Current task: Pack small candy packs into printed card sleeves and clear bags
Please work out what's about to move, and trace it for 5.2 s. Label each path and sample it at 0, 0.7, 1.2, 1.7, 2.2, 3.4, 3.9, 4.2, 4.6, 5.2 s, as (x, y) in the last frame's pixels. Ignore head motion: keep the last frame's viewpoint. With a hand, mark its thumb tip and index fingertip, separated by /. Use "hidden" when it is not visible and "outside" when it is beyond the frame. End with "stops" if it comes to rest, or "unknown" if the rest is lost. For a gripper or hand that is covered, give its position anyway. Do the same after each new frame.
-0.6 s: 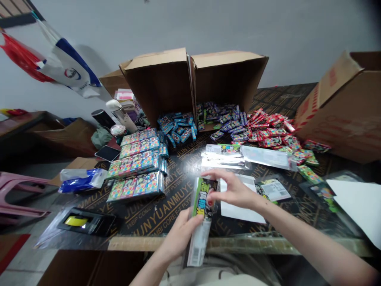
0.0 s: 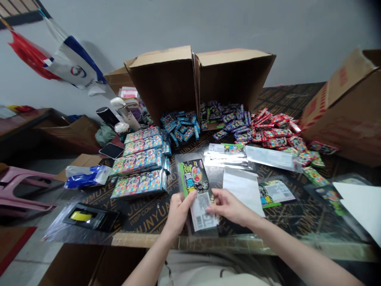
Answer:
clear bag with printed card: (197, 195) (211, 203) (207, 209) (206, 211) (207, 214) (191, 199) (194, 206) stops
white paper sheet: (243, 191) (243, 191) (243, 191) (243, 191) (243, 191) (243, 191) (258, 207) (266, 210) (263, 211) (248, 201)
clear bag with printed card: (274, 193) (274, 193) (274, 193) (274, 193) (274, 193) (274, 193) (274, 193) (278, 191) (288, 183) (275, 193)
blue candy pack: hidden hidden hidden hidden hidden (193, 159) (198, 178) (198, 178) (198, 178) (205, 179)
left hand: (197, 196)/(200, 201) (199, 183)/(203, 179) (203, 198)/(206, 193) (202, 202)/(204, 201) (204, 205)/(208, 204) (185, 194)/(184, 192) (232, 191)/(232, 169) (237, 192)/(241, 189) (239, 190)/(237, 186) (214, 182)/(212, 173)
right hand: (208, 208)/(203, 197) (227, 173)/(217, 174) (222, 189)/(217, 185) (220, 201)/(213, 195) (222, 206)/(212, 197) (200, 160)/(197, 156) (260, 190)/(247, 183) (273, 190)/(268, 173) (300, 179)/(303, 176) (287, 195)/(295, 183)

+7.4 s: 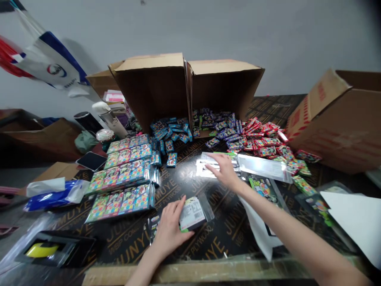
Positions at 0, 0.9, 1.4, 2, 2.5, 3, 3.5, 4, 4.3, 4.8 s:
clear bag with printed card: (183, 218) (180, 227) (180, 227) (180, 227) (180, 227) (180, 227) (180, 227) (187, 220) (195, 219) (193, 222)
white paper sheet: (261, 229) (261, 229) (261, 229) (275, 249) (269, 231) (266, 218) (259, 212) stops
clear bag with printed card: (266, 195) (266, 195) (266, 195) (266, 195) (273, 199) (276, 207) stops
purple candy pack: (213, 143) (189, 196) (211, 227) (220, 229) (227, 231) (227, 231) (224, 219) (218, 208) (216, 211) hidden
left hand: (191, 232)/(186, 198) (197, 207)/(190, 199) (212, 214)/(208, 212) (255, 251)/(249, 230) (240, 211)/(236, 218) (245, 194)/(241, 195) (223, 188)/(225, 188) (198, 232)/(195, 195) (200, 230)/(196, 194) (197, 232)/(199, 200)
right hand: (206, 167)/(206, 157) (205, 208)/(203, 180) (230, 270)/(216, 209) (230, 188)/(226, 181) (283, 203)/(292, 186) (286, 206)/(293, 190) (235, 237)/(229, 203) (227, 226)/(222, 198) (224, 234)/(222, 193) (258, 153)/(275, 142)

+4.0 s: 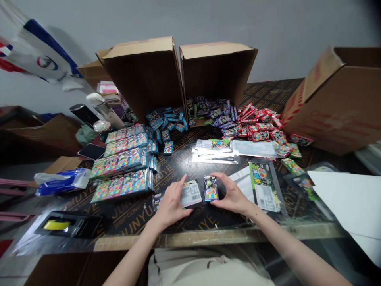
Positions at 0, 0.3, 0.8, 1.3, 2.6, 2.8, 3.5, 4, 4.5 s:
clear bag with printed card: (180, 197) (187, 195) (187, 200) (180, 202) (187, 199) (186, 192) (189, 198) (182, 201) (182, 201)
red candy pack: hidden hidden hidden (212, 176) (213, 196) (208, 186) hidden hidden hidden
green candy pack: hidden hidden hidden hidden hidden hidden hidden (190, 171) (210, 188)
left hand: (191, 207)/(187, 176) (192, 206)/(188, 175) (191, 208)/(193, 181) (208, 182)/(207, 180) (193, 213)/(192, 179) (192, 206)/(187, 174) (196, 215)/(195, 186) (184, 171)/(190, 174) (204, 190)/(204, 187)
right hand: (216, 201)/(211, 178) (213, 207)/(211, 173) (251, 137)/(268, 126) (213, 188)/(207, 157) (216, 211)/(208, 178) (211, 205)/(213, 172) (209, 126)/(206, 126) (203, 190)/(200, 188) (215, 199)/(212, 174)

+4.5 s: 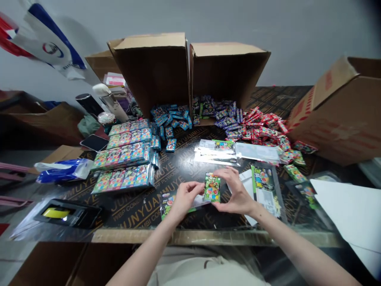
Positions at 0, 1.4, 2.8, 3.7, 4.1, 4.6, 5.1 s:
clear bag with printed card: (182, 203) (209, 204) (214, 204) (211, 206) (209, 205) (188, 189) (205, 185)
left hand: (206, 190)/(205, 187) (202, 178)/(202, 176) (205, 183)/(215, 181) (206, 183)/(204, 186) (209, 183)/(205, 186) (191, 207)/(204, 185) (206, 188)/(210, 176)
right hand: (217, 200)/(215, 175) (218, 178)/(218, 172) (244, 173)/(243, 173) (212, 177)/(217, 180) (206, 178)/(207, 171) (246, 174)/(244, 172) (251, 172)/(248, 172)

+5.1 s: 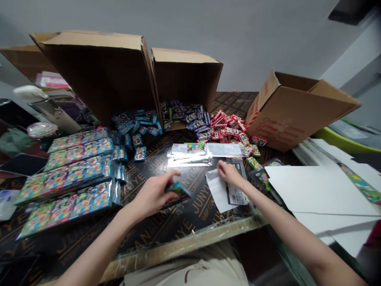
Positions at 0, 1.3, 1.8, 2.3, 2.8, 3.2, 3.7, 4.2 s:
clear bag with printed card: (174, 193) (181, 213) (180, 215) (180, 214) (181, 213) (114, 209) (53, 212) (57, 210)
clear bag with printed card: hidden hidden hidden hidden (184, 151) (186, 149) (181, 155) (143, 234)
left hand: (176, 196)/(179, 182) (179, 189)/(182, 189) (178, 190)/(177, 193) (179, 193)/(176, 195) (185, 192)/(179, 186) (125, 223)/(132, 204) (104, 211)/(108, 198) (143, 206)/(171, 200)
right hand: (220, 170)/(218, 170) (195, 174)/(195, 168) (179, 185)/(185, 185) (179, 185)/(185, 176) (181, 182)/(183, 175) (184, 161)/(186, 148) (187, 160)/(180, 157) (181, 209)/(168, 200)

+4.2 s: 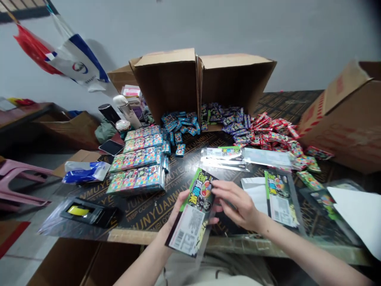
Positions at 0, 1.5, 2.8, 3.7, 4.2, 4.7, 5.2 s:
clear bag with printed card: (194, 213) (212, 193) (220, 210) (194, 193) (192, 202) (196, 200) (197, 201)
blue candy pack: (180, 149) (180, 149) (180, 149) (180, 149) (179, 151) (199, 184) (227, 190)
left hand: (191, 191)/(213, 193) (210, 198)/(211, 195) (218, 195)/(218, 194) (171, 192)/(168, 192) (174, 202)/(174, 201) (199, 182)/(198, 190) (206, 217)/(208, 185)
right hand: (223, 204)/(213, 191) (218, 202)/(213, 191) (229, 196)/(225, 194) (212, 188)/(209, 181) (175, 157)/(177, 146) (207, 190)/(206, 174) (232, 201)/(228, 181)

